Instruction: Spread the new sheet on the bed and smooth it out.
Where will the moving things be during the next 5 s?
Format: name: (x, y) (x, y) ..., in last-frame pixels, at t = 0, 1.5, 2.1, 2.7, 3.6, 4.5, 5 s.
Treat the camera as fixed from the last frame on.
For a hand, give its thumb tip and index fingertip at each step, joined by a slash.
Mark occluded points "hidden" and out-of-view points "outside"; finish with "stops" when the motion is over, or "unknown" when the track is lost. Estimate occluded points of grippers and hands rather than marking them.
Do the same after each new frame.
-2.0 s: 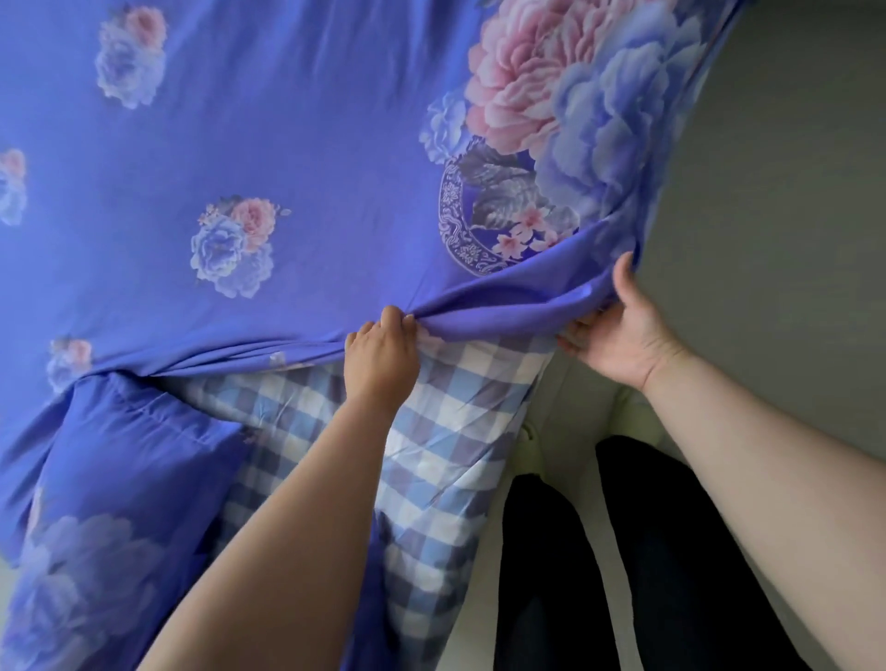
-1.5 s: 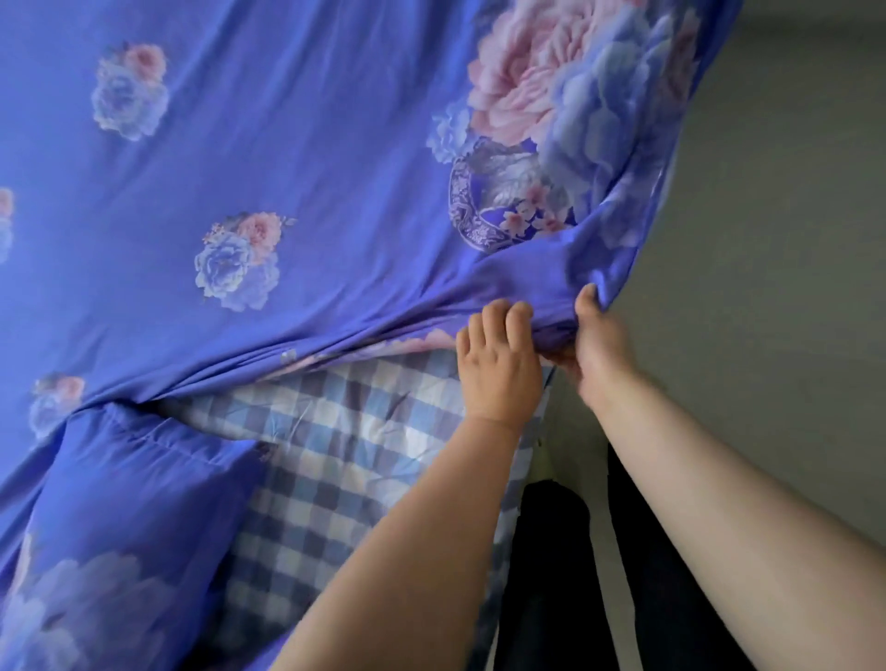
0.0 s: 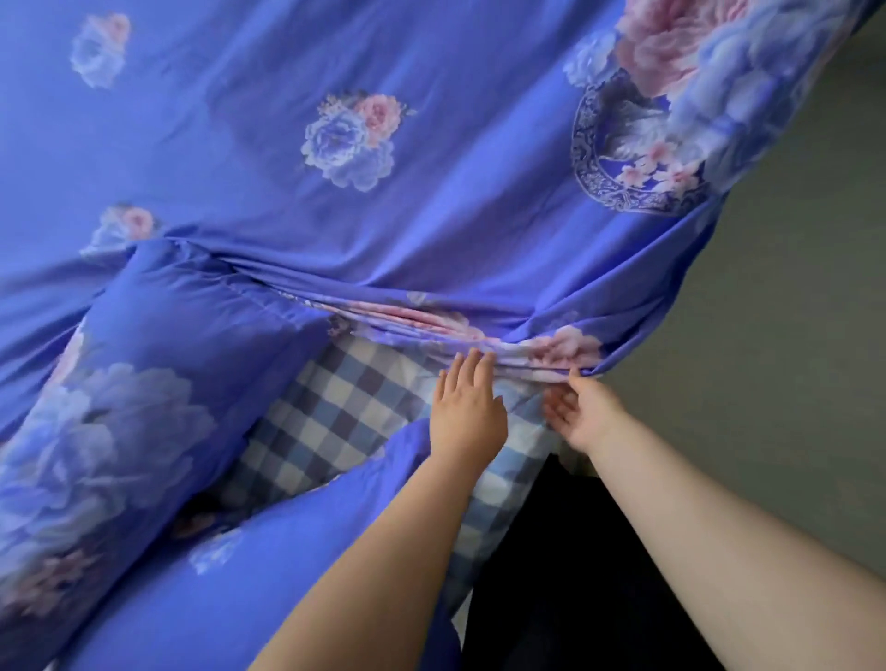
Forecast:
purple floral bed sheet: (415, 166) outside outside outside outside (223, 223) (273, 253)
purple floral pillow: (125, 429) outside outside outside stops
purple floral pillow: (249, 588) (249, 588) (249, 588) (269, 616) (15, 123) (131, 157) (131, 157)
left hand: (493, 399)/(485, 350) outside (65, 488)/(52, 490) (40, 590)/(58, 579) (15, 345)/(80, 332) (212, 323)/(269, 304) (275, 369)/(288, 368)
right hand: (567, 368)/(557, 380) (58, 443)/(120, 433) (47, 445)/(75, 416) (110, 576)/(114, 576) (30, 224)/(23, 197) (270, 348)/(291, 355) (333, 411)/(369, 418)

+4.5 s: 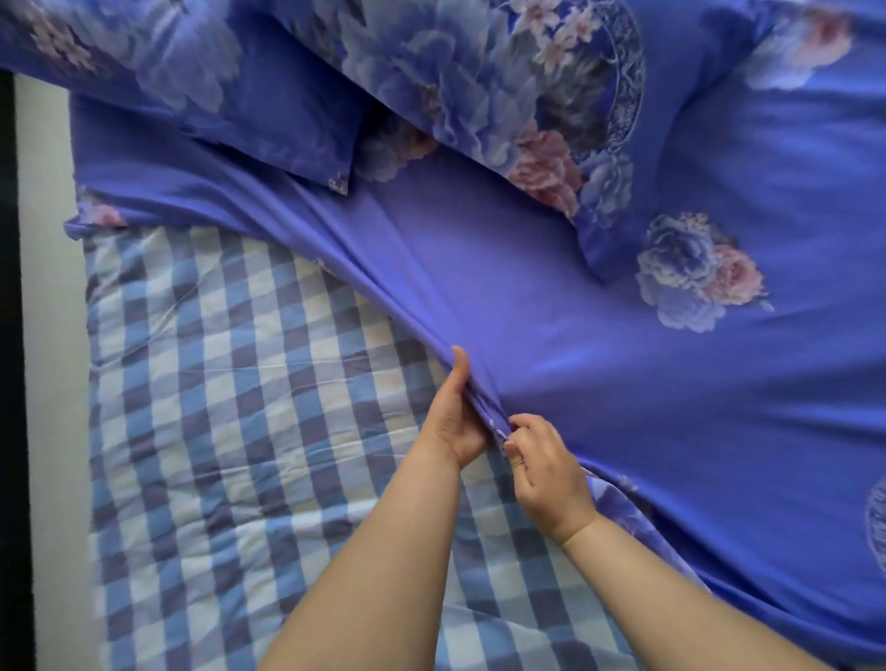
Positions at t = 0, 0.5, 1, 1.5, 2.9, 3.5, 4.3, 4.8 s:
purple floral bed sheet: (637, 346) (616, 380) (559, 390) (570, 450) outside outside outside outside
left hand: (465, 348)/(513, 362) (462, 419)/(461, 415) (423, 466)/(433, 478) (398, 525)/(421, 524) outside outside outside outside
right hand: (508, 434)/(508, 445) (490, 519)/(505, 542) (596, 531)/(587, 524) (624, 621)/(595, 586) outside outside outside outside

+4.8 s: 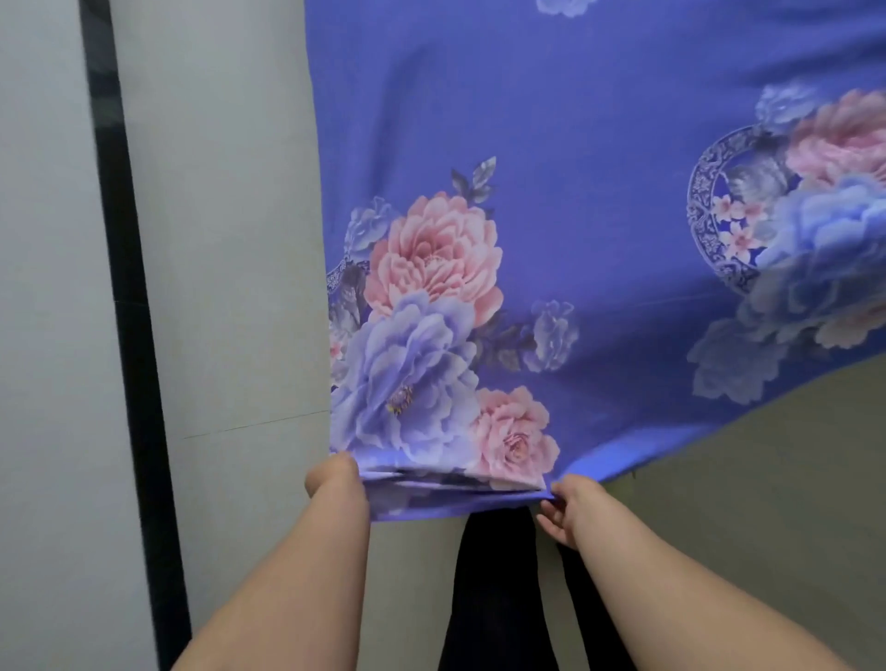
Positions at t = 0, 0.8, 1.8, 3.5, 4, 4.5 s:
purple floral bed sheet: (581, 208) (588, 182) (673, 87) outside outside outside
left hand: (334, 461)/(329, 472) (364, 261)/(411, 281) (604, 270)/(599, 247) outside outside outside
right hand: (550, 484)/(546, 482) (516, 329)/(517, 316) (592, 377)/(580, 382) outside outside outside

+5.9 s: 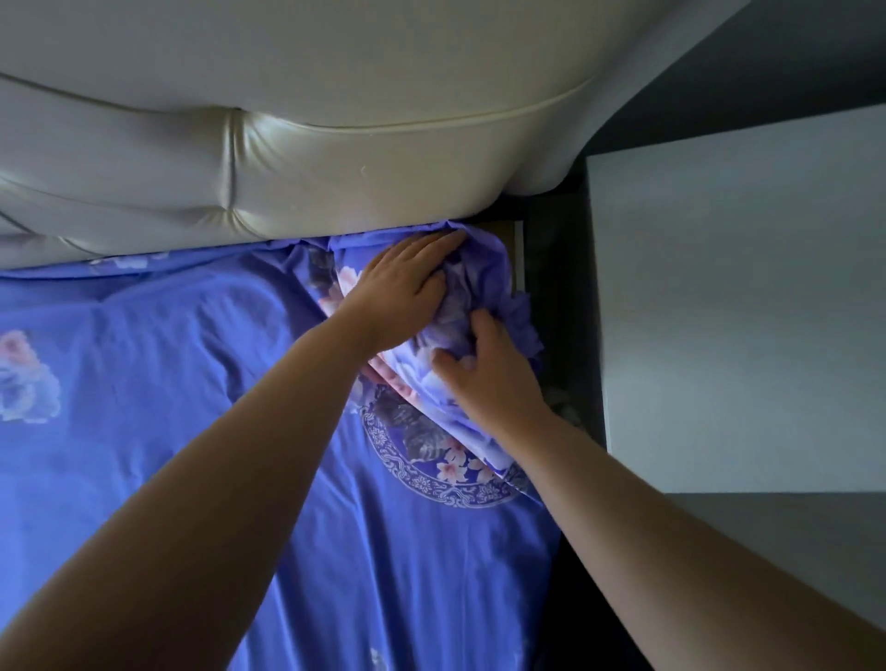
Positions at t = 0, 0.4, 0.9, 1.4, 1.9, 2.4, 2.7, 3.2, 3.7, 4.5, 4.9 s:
purple floral bed sheet: (277, 443) (285, 482) (288, 496) (224, 508) (197, 514) (179, 505) (173, 516) (244, 490) (277, 459) (276, 512) (278, 668)
left hand: (445, 268)/(454, 241) (433, 314)/(400, 332) (364, 359)/(353, 358) (327, 370)/(326, 369) (338, 342)/(319, 398) (279, 366)/(287, 385) (272, 372)/(278, 381) (453, 344)/(398, 304) (466, 361)/(451, 314) (443, 478)/(404, 442) outside
right hand: (436, 349)/(461, 341) (446, 367)/(440, 329) (462, 384)/(453, 347) (449, 376)/(453, 374) (353, 309)/(375, 320) (316, 268)/(327, 271) (317, 348)/(346, 322) (330, 259)/(378, 250) (473, 332)/(459, 294) (457, 401)/(435, 372) outside/(473, 664)

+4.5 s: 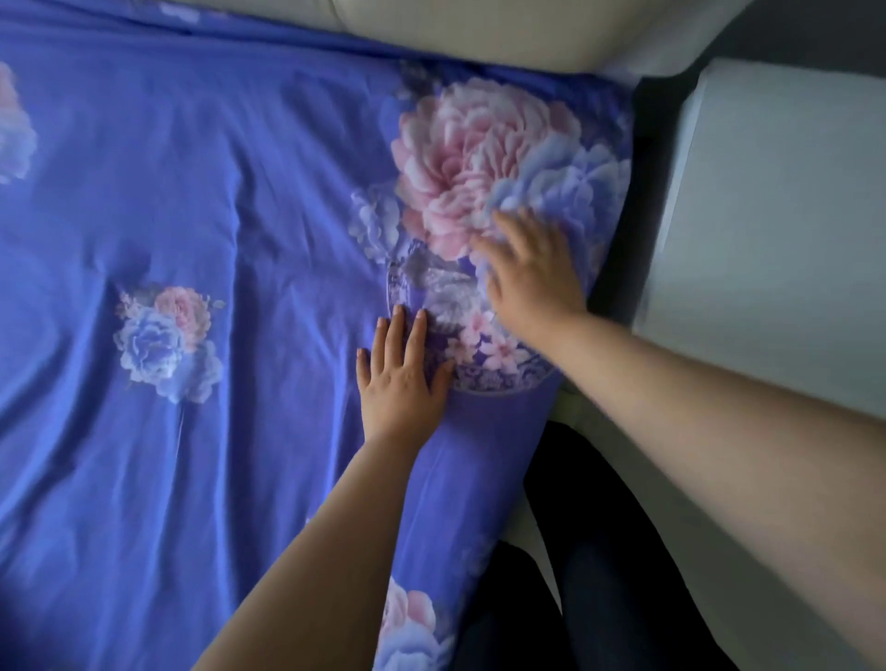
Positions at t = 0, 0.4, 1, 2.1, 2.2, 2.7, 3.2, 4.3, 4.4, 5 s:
purple floral bed sheet: (263, 332) (207, 508) outside outside outside outside outside outside outside outside
left hand: (447, 362)/(417, 314) (355, 624)/(334, 579) outside outside outside outside outside outside outside outside
right hand: (492, 281)/(477, 245) (421, 610)/(410, 562) outside outside outside outside outside outside outside outside

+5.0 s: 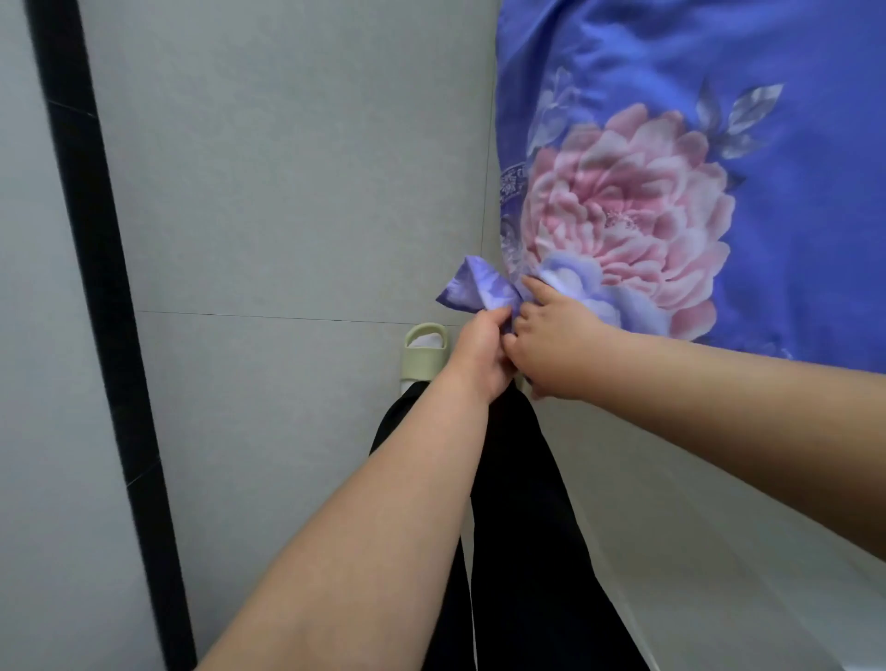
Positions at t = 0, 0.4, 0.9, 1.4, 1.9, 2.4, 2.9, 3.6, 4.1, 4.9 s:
purple floral bed sheet: (713, 173) (810, 161) (814, 188) (855, 194) (844, 96) (844, 96) (844, 96) (844, 96) (844, 96) hidden
left hand: (505, 313)/(527, 309) (630, 260)/(623, 292) (549, 253)/(533, 249) (521, 263)/(500, 276) (529, 219)/(518, 236) outside unknown
right hand: (525, 398)/(518, 361) (603, 320)/(616, 279) (569, 396)/(556, 333) (592, 342)/(598, 288) (610, 310)/(583, 296) outside unknown

